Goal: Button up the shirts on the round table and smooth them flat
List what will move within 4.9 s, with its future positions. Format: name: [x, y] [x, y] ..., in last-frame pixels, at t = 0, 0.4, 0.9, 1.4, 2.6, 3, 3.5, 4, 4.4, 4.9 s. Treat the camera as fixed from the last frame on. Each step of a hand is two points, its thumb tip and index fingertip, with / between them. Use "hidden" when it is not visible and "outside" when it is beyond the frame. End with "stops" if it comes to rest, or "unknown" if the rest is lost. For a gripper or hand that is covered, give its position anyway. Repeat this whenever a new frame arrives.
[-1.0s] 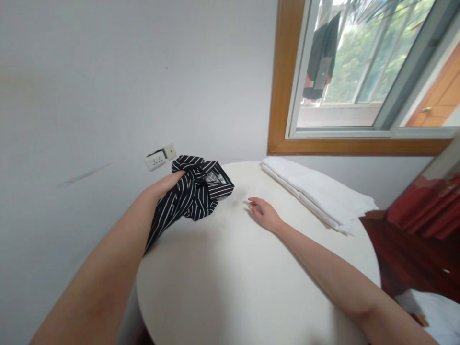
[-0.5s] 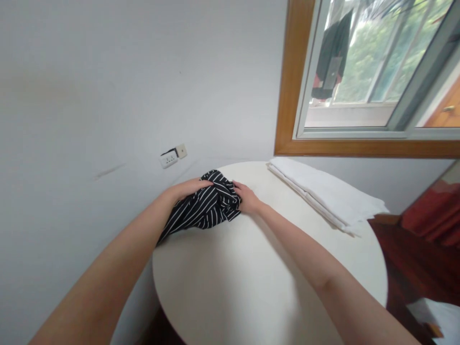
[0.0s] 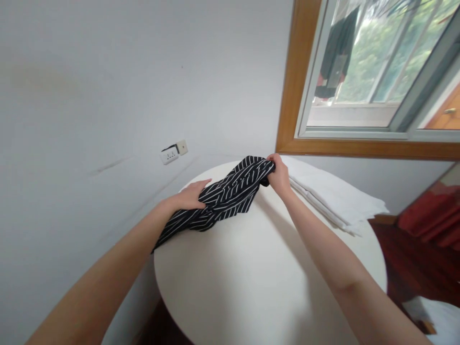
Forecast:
black and white striped shirt: [221, 196] [223, 202] [221, 198] [209, 213] [213, 209] [213, 209] [210, 205] [209, 202] [199, 199] [190, 191]
left hand: [210, 208]/[213, 182] [220, 213]/[220, 200] [198, 206]/[198, 204] [185, 193]/[179, 192] [186, 235]/[187, 227] [170, 206]/[171, 209] [204, 227]/[202, 226] [191, 190]/[187, 185] [234, 199]/[232, 189] [214, 187]/[208, 181]
right hand: [269, 169]/[265, 162] [283, 171]/[277, 162] [279, 172]/[274, 165] [270, 182]/[271, 177] [271, 191]/[271, 189] [275, 192]/[273, 190] [276, 190]/[275, 190] [274, 191]/[273, 190] [270, 189]/[270, 183] [265, 189]/[263, 183]

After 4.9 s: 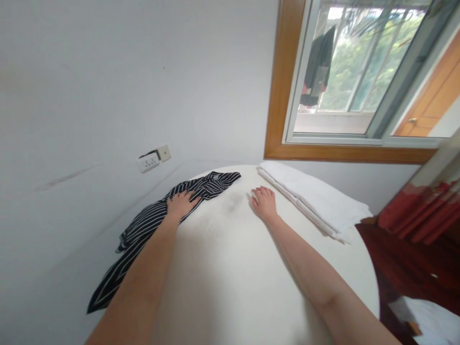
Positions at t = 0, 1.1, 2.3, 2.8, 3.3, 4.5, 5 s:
black and white striped shirt: [171, 204] [178, 201] [177, 202] [177, 202] [184, 196] [184, 207] [190, 181]
white button-up shirt: [315, 195] [318, 192] [280, 170] [272, 202] [247, 232] stops
left hand: [200, 197]/[193, 191] [200, 208]/[201, 201] [225, 217]/[221, 194] [206, 207]/[214, 201] [191, 203]/[184, 198] [184, 215]/[180, 205] [189, 144]/[193, 144]
right hand: [254, 198]/[252, 191] [309, 201]/[309, 201] [292, 124]/[290, 123] [300, 171]/[295, 169] [283, 211]/[278, 214] stops

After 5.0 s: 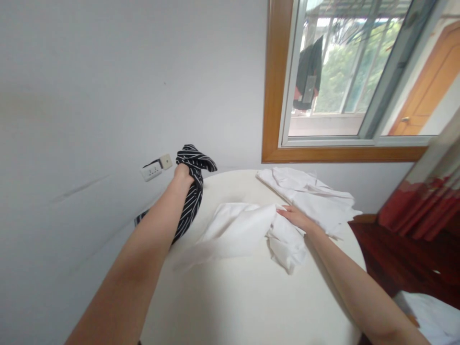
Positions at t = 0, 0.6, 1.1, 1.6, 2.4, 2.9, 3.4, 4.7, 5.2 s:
black and white striped shirt: [191, 187] [189, 210] [187, 203] [187, 201] [177, 208] stops
white button-up shirt: [246, 230] [246, 230] [246, 230] [246, 230] [247, 230] [261, 234] [258, 260] [283, 303] [276, 284]
left hand: [189, 153]/[194, 153] [177, 198]/[161, 191] [196, 215]/[200, 204] [178, 212]/[188, 206] [212, 220]/[216, 206] [201, 257]/[210, 245] [200, 215]/[202, 211] [209, 341]/[227, 282] [209, 291]/[218, 264]
right hand: [277, 211]/[274, 216] [276, 211]/[275, 217] [276, 211]/[275, 217] [277, 211]/[276, 217] [279, 207]/[280, 215] [290, 199]/[282, 209] unknown

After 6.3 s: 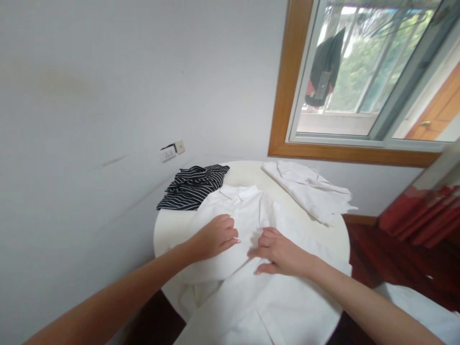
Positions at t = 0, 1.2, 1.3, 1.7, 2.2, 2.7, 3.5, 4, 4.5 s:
white button-up shirt: [252, 261] [246, 257] [245, 258] [245, 259] [244, 250] stops
left hand: [238, 242]/[235, 242] [213, 238]/[214, 243] [194, 233]/[194, 240] [215, 204]/[216, 206] [236, 201]/[242, 197] [240, 197]/[245, 197] [239, 200]/[242, 199] [241, 200]/[241, 201] [242, 200]/[240, 202]
right hand: [258, 276]/[250, 258] [274, 237]/[268, 233] [279, 240]/[273, 236] [270, 221]/[269, 223] [246, 201]/[246, 198] [249, 200]/[249, 200] [248, 199]/[250, 197] [246, 201]/[242, 198] [243, 205]/[240, 198]

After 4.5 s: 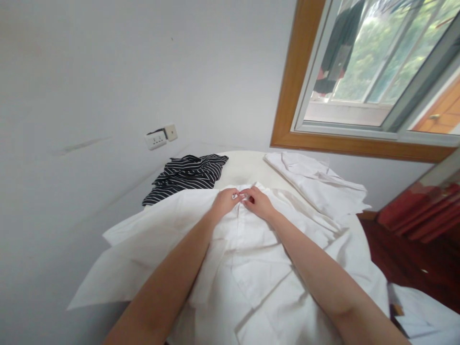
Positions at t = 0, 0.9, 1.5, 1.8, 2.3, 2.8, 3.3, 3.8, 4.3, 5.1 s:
left hand: [243, 196]/[241, 197] [241, 198]/[243, 199] [241, 198]/[241, 198] [242, 197]/[241, 197] [242, 198]/[242, 199] [242, 198]/[242, 199] [238, 194]/[236, 198] [236, 189]/[237, 183] [241, 203]/[246, 205] [243, 208]/[244, 207]
right hand: [244, 202]/[240, 194] [243, 202]/[242, 199] [243, 203]/[241, 195] [244, 202]/[239, 196] [243, 200]/[242, 198] [243, 200]/[243, 198] [244, 200]/[247, 199] [256, 184]/[258, 185] [257, 185]/[257, 185] [255, 188]/[253, 182]

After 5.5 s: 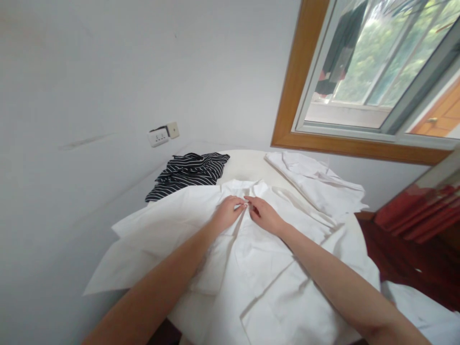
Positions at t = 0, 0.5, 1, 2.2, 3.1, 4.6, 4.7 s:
left hand: [245, 205]/[247, 206] [246, 206]/[246, 207] [246, 205]/[246, 206] [244, 220]/[247, 216] [244, 219]/[246, 218] [237, 204]/[231, 203] [238, 200]/[238, 199]
right hand: [253, 212]/[242, 198] [252, 209]/[243, 206] [254, 207]/[249, 206] [252, 219]/[240, 208] [252, 223]/[244, 211] [280, 191]/[280, 189] [279, 189]/[278, 186]

